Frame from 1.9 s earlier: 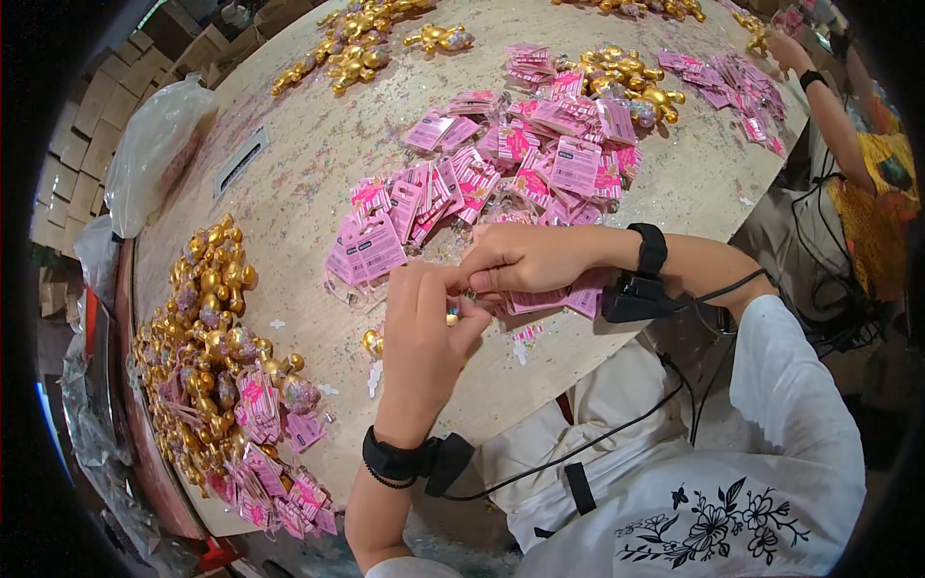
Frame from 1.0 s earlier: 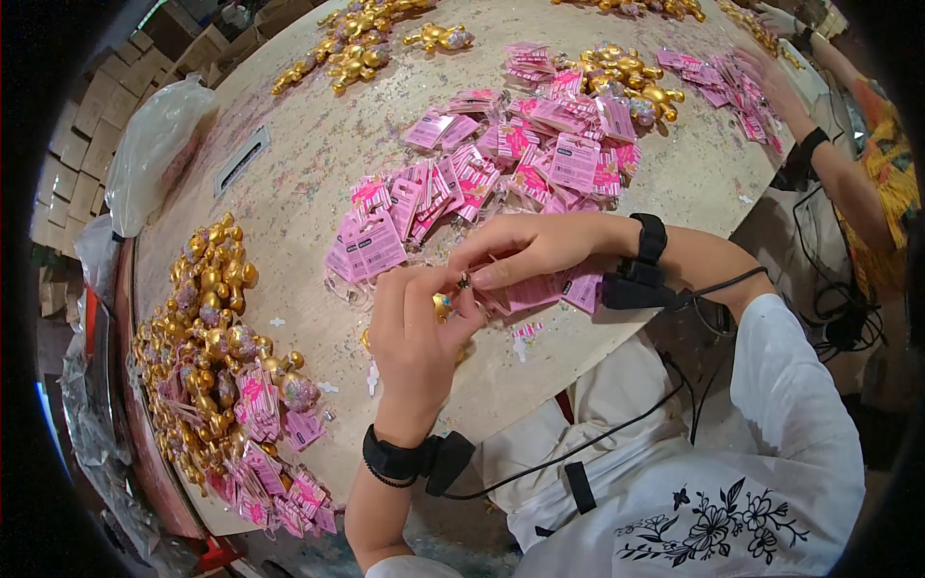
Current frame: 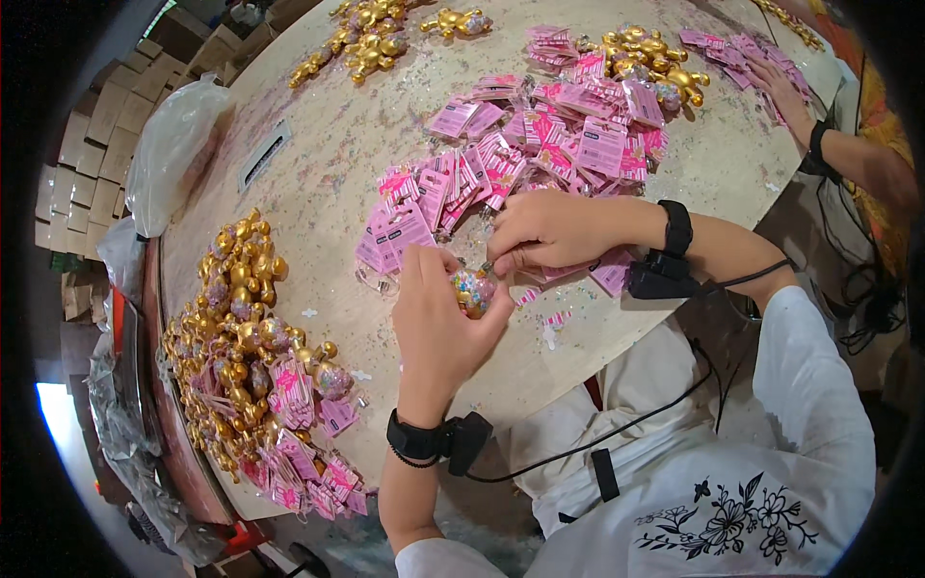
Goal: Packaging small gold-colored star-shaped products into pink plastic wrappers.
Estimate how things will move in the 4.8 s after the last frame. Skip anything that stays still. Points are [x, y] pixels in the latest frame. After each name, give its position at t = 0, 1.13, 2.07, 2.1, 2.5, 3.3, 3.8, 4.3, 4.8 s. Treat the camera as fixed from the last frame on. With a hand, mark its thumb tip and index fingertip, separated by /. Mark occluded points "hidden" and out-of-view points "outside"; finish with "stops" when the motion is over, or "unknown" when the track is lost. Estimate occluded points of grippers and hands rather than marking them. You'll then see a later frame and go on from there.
gold gingerbread ornament: [460, 296] [468, 303] [411, 254] [427, 255] [452, 241] [455, 228] [452, 226] [455, 247] [448, 264]
pink hang tag: [561, 269] [559, 283] [505, 209] [505, 200] [485, 174] hidden hidden [518, 175] hidden
left hand: [500, 287]/[454, 268] [505, 289]/[480, 273] [430, 265]/[396, 230] [437, 266]/[405, 226] [538, 295]/[517, 259] [487, 282]/[454, 262] [468, 281]/[451, 254] [486, 281]/[468, 257] [399, 277]/[378, 270]
right hand: [503, 273]/[509, 263] [513, 275]/[512, 270] [504, 187]/[452, 188] [507, 175]/[450, 176] [516, 224]/[471, 145] [508, 351]/[473, 352] [501, 303]/[462, 281] [489, 270]/[466, 244] [492, 277]/[482, 256]

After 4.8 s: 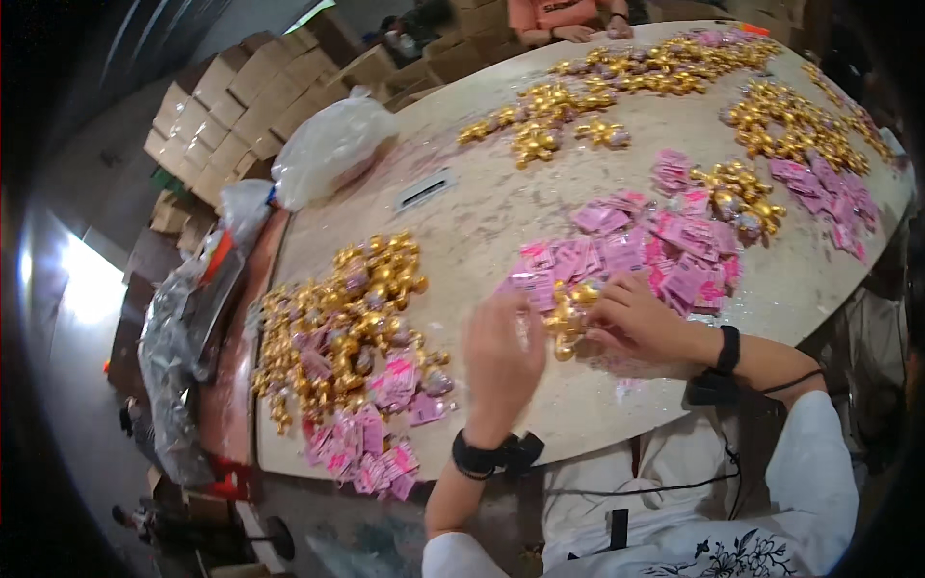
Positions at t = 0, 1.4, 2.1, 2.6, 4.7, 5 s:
heap of gold ornaments: [361, 303] [505, 138] stops
gold ornament with pink tag: [419, 373] [419, 373] [419, 373] [419, 373] [573, 139] hidden
left hand: [534, 314]/[522, 303] [572, 91]/[538, 49] [579, 84]/[529, 28] [480, 280]/[446, 221] [562, 161]/[552, 138] [491, 155]/[491, 137]

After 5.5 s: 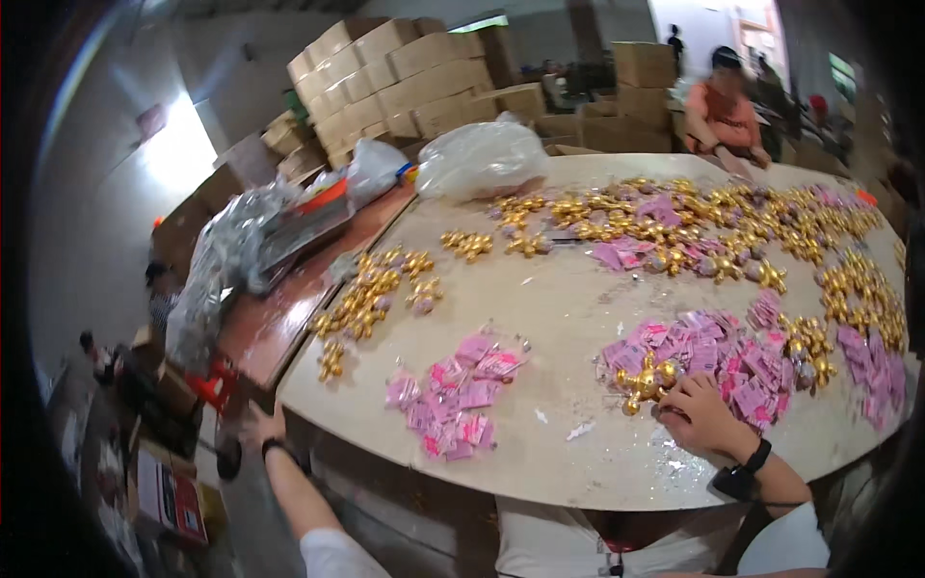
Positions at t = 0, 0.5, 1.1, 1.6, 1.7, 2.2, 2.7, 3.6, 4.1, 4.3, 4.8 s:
gold gingerbread ornament: hidden hidden hidden hidden hidden hidden hidden [680, 387] [644, 403] [637, 412] [637, 415]
small bunch of gold ornaments: [373, 289] [373, 289] [462, 258] [517, 233] [507, 229] [523, 230] stops
left hand: [279, 401]/[249, 401] [305, 351]/[284, 351] [474, 267]/[472, 268] [528, 246]/[505, 227] [500, 252]/[474, 234] [396, 302]/[365, 286] [382, 292]/[382, 278] [672, 405]/[706, 366] [644, 416]/[666, 365] [642, 434]/[661, 384] [642, 432]/[645, 395]
right hand: [667, 416]/[666, 407] [663, 423]/[662, 415] [658, 424]/[657, 413] [655, 422]/[654, 412] [658, 421]/[656, 412] [654, 424]/[652, 412] [646, 433]/[644, 425] [676, 393]/[674, 379] [676, 407]/[668, 412] [675, 401]/[670, 414] [665, 415]/[664, 416]

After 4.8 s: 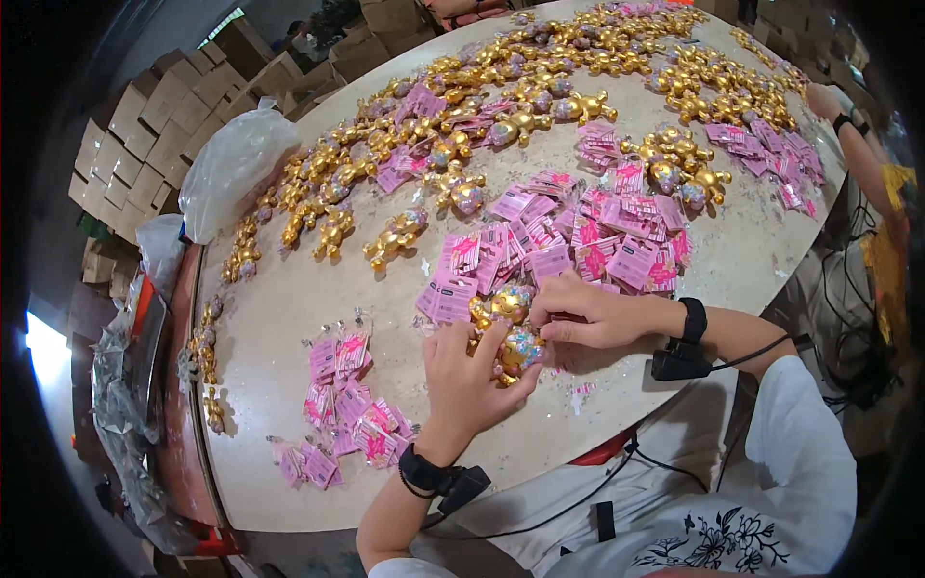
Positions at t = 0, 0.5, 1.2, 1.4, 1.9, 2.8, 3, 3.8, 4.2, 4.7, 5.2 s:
gold gingerbread ornament: [510, 354] [515, 356] [517, 365] [519, 368] [514, 360] [513, 369] [511, 371] [514, 366] [521, 363] [407, 407] [362, 400]
pink hang tag: hidden hidden hidden hidden hidden hidden hidden [555, 365] [559, 372] [414, 329] [342, 326]
bunch of pink hang tags: hidden hidden hidden hidden [575, 270] [575, 270] [575, 270] [575, 270] [575, 270] [546, 268] [533, 258]
left hand: [530, 367]/[505, 329] [541, 363]/[507, 332] [552, 372]/[505, 344] [551, 373]/[507, 351] [543, 369]/[503, 336] [543, 370]/[500, 350] [544, 373]/[501, 351] [546, 367]/[505, 359] [545, 369]/[510, 360] [381, 409]/[448, 353] [313, 379]/[371, 393]
right hand: [544, 339]/[546, 335] [540, 332]/[542, 340] [536, 338]/[546, 347] [535, 338]/[547, 345] [541, 343]/[549, 345] [537, 345]/[543, 345] [536, 348]/[545, 347] [538, 349]/[551, 353] [551, 363]/[556, 360] [540, 306]/[520, 261] [565, 233]/[556, 221]

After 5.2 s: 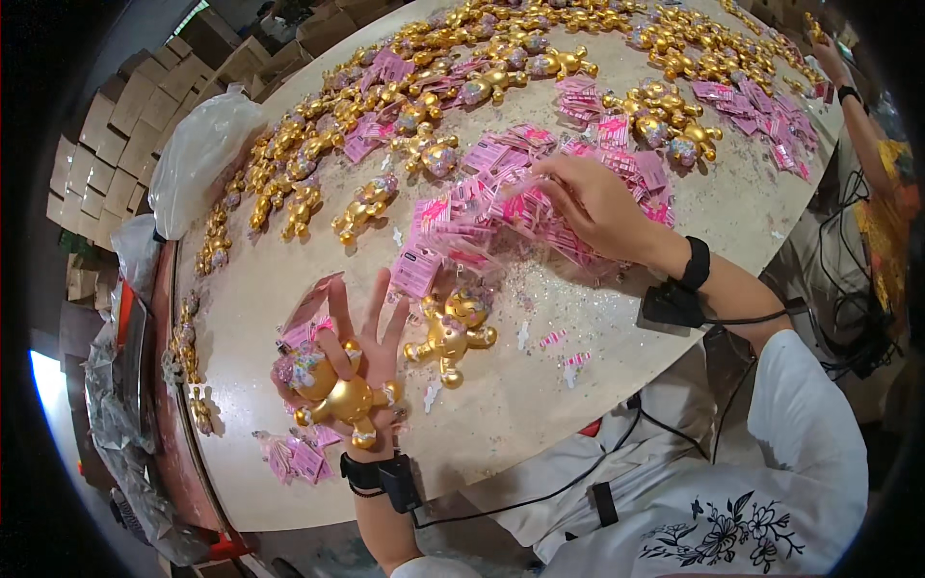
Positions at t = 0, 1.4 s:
gold gingerbread ornament: [337, 390] [311, 400]
pink hang tag: [308, 311] [291, 330]
bunch of pink hang tags: [513, 220] [589, 270]
left hand: [281, 372]/[346, 382] [276, 386]/[300, 380]
right hand: [547, 191]/[536, 179] [622, 143]/[606, 177]

